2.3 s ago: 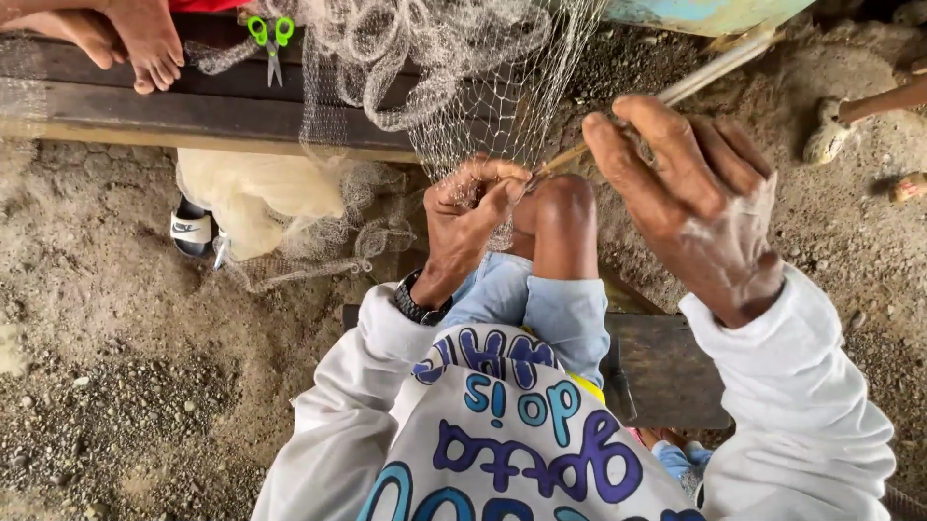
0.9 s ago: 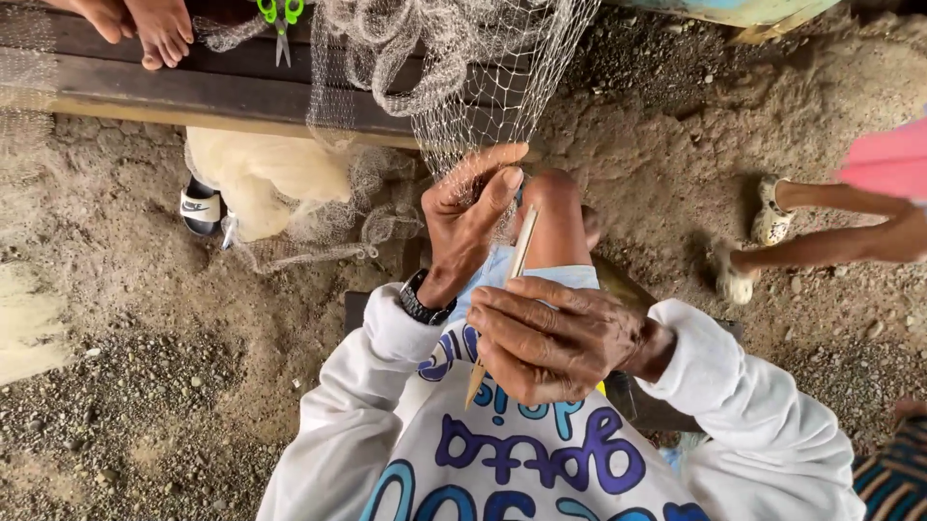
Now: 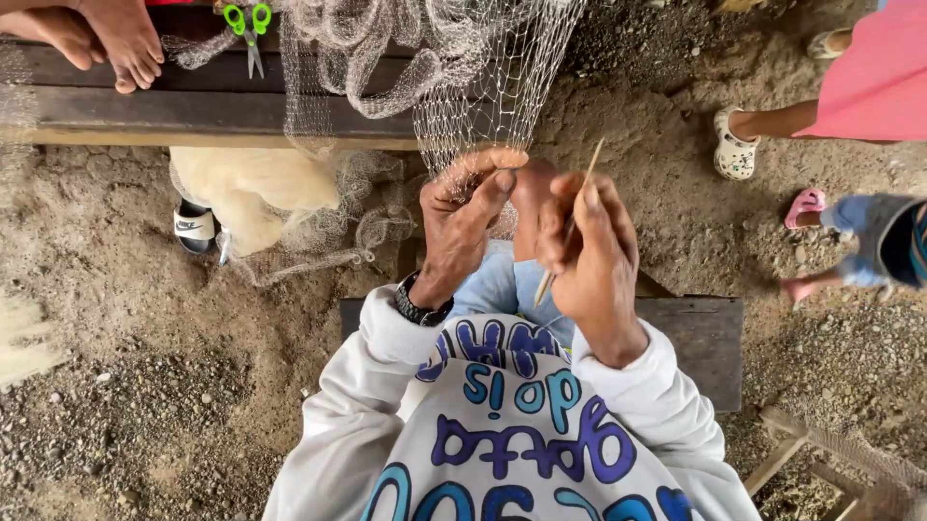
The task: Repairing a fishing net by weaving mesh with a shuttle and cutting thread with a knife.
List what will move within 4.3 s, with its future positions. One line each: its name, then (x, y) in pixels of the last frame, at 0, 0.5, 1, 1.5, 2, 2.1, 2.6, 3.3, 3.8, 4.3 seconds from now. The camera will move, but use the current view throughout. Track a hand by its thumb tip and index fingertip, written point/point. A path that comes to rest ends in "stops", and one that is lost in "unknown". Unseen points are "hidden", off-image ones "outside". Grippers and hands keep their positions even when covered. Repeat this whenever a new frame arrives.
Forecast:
wooden netting shuttle: (569, 224) (562, 213) (631, 201) (640, 221) (619, 226) (611, 227) (612, 249) (609, 215) (607, 184) (630, 202)
white mesh fishing net: (471, 75) (472, 74) (490, 78) (491, 72) (494, 87) (497, 87) (483, 92) (484, 93) (494, 82) (497, 82)
left hand: (513, 179)/(516, 152) (526, 174)/(527, 146) (522, 182)/(525, 162) (522, 184)/(525, 162) (539, 182)/(536, 161) (538, 184)/(537, 161) (529, 179)/(532, 155) (544, 182)/(539, 162) (546, 195)/(546, 172) (545, 195)/(542, 166)
right hand: (588, 196)/(554, 190) (586, 146)/(539, 147) (663, 154)/(648, 140) (668, 178)/(643, 174) (613, 187)/(580, 181) (599, 192)/(570, 183) (598, 216)/(569, 207) (545, 315)/(501, 328) (599, 137)/(581, 127) (604, 166)/(602, 158)

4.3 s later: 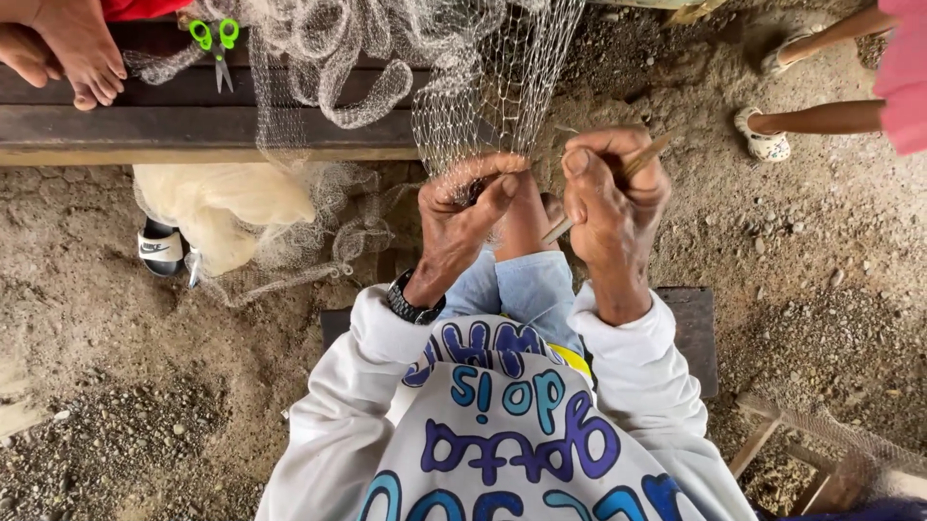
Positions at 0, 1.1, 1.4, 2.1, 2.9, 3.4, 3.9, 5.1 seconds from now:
wooden netting shuttle: (605, 188) (603, 208) (599, 204) (601, 213) (598, 184) (597, 167) (560, 169) (624, 130)
left hand: (527, 186)/(522, 158) (521, 178)/(521, 160) (519, 180)/(522, 162) (517, 174)/(520, 158) (512, 173)/(515, 161) (510, 169)/(515, 161) (514, 172)/(521, 161) (528, 175)/(531, 170)
right hand: (580, 156)/(578, 148) (558, 188)/(556, 181) (565, 179)/(563, 173) (556, 207)/(564, 182) (514, 516)/(459, 511) (581, 155)/(581, 147) (548, 162)/(547, 150) (560, 183)/(558, 169)

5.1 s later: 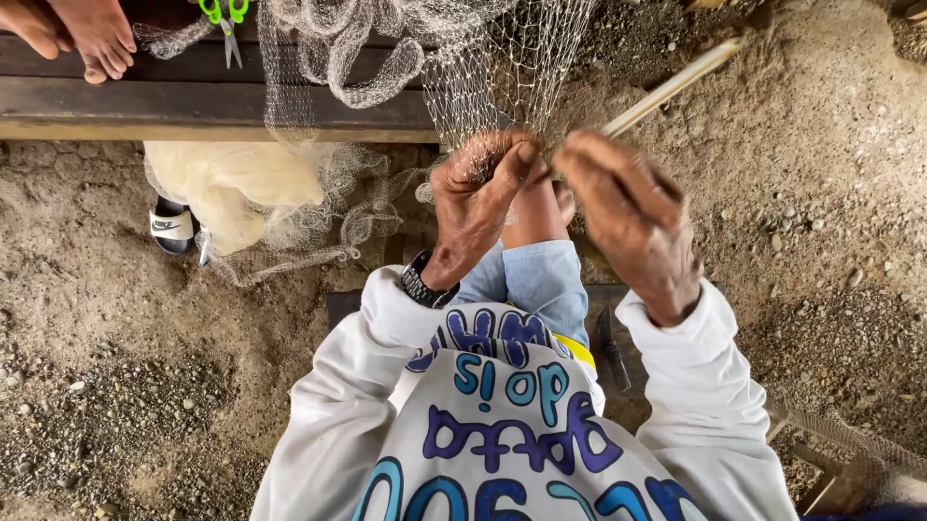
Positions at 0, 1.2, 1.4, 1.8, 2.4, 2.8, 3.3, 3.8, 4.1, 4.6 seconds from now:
wooden netting shuttle: (637, 111) (564, 389) (564, 388) (542, 365) (582, 368) (560, 373) (570, 375) (579, 263) (587, 158) (592, 160)
white mesh fishing net: (490, 69) (487, 81) (490, 82) (492, 91) (477, 88) (482, 88) (481, 86) (480, 78) (487, 75) (495, 73)
left hand: (533, 157)/(537, 152) (523, 162)/(531, 152) (509, 156)/(510, 137) (468, 187)/(506, 167) (472, 183)/(496, 168) (480, 178)/(498, 165) (497, 176)/(506, 164) (501, 165)/(503, 157) (526, 182)/(524, 179) (536, 171)/(537, 171)
right hand: (567, 167)/(565, 152) (542, 353)/(526, 349) (540, 352)/(525, 355) (520, 341)/(511, 351) (564, 343)/(552, 342) (545, 349)/(532, 350) (556, 343)/(541, 345) (505, 313)/(557, 303) (595, 152)/(587, 144) (577, 146)/(570, 140)

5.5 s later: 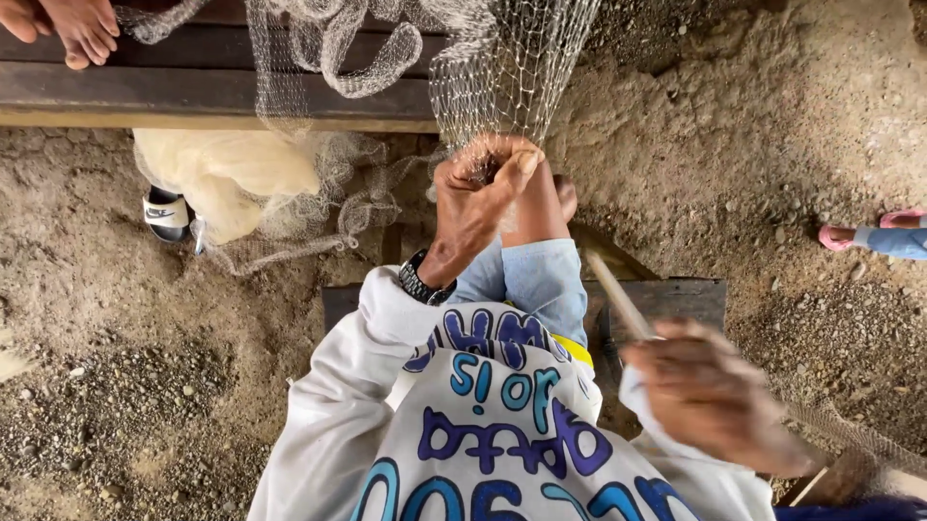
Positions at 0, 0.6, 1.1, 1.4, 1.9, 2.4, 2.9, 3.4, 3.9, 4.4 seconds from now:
wooden netting shuttle: (637, 326) (573, 406) (568, 367) (655, 359) (616, 190) (583, 160) (555, 139) (546, 295) (553, 224) (572, 264)
white mesh fishing net: (497, 67) (507, 82) (498, 79) (470, 71) (492, 82) (493, 74) (502, 74) (505, 78) stops
left hand: (481, 167)/(522, 160) (531, 168)/(511, 186) (509, 157)/(480, 137) (512, 155)/(508, 144) (526, 172)/(524, 158) (527, 159)/(518, 139) (518, 163)/(521, 138) (542, 158)/(540, 150) (553, 179)/(546, 161) (552, 172)/(551, 164)
right hand: (669, 394)/(646, 398) (549, 368)/(535, 377) (551, 339)/(537, 338) (654, 332)/(635, 320) (586, 179)/(585, 168) (568, 147)/(562, 140) (547, 163)/(541, 152) (566, 271)/(566, 257) (575, 194)/(574, 181) (540, 255)/(535, 238)

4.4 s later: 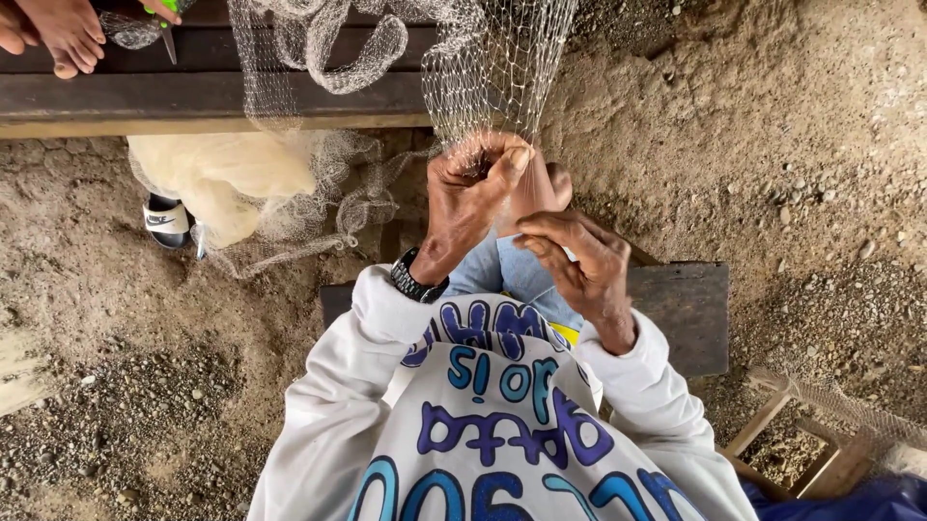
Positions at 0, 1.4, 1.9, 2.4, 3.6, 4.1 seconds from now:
wooden netting shuttle: (558, 249) hidden hidden hidden outside (572, 138)
white mesh fishing net: (484, 67) (489, 57) (500, 58) (490, 41) (459, 46) (471, 38)
left hand: (534, 157)/(532, 149) (498, 152)/(519, 141) (565, 162)/(571, 161) (471, 148)/(482, 144) (525, 148)/(515, 145) (521, 152)/(510, 136)

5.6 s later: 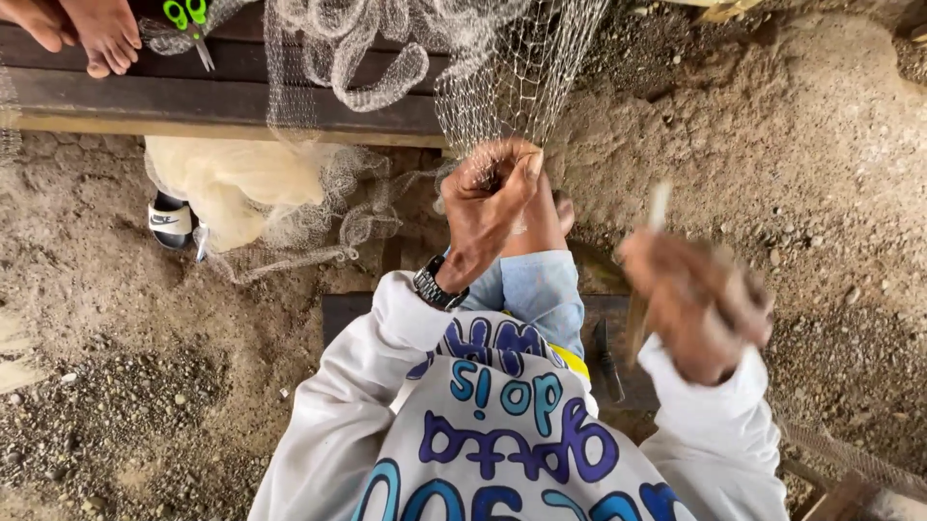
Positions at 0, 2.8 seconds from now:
left hand: (536, 170)/(535, 157) (539, 172)/(529, 178)
right hand: (661, 314)/(677, 303) outside

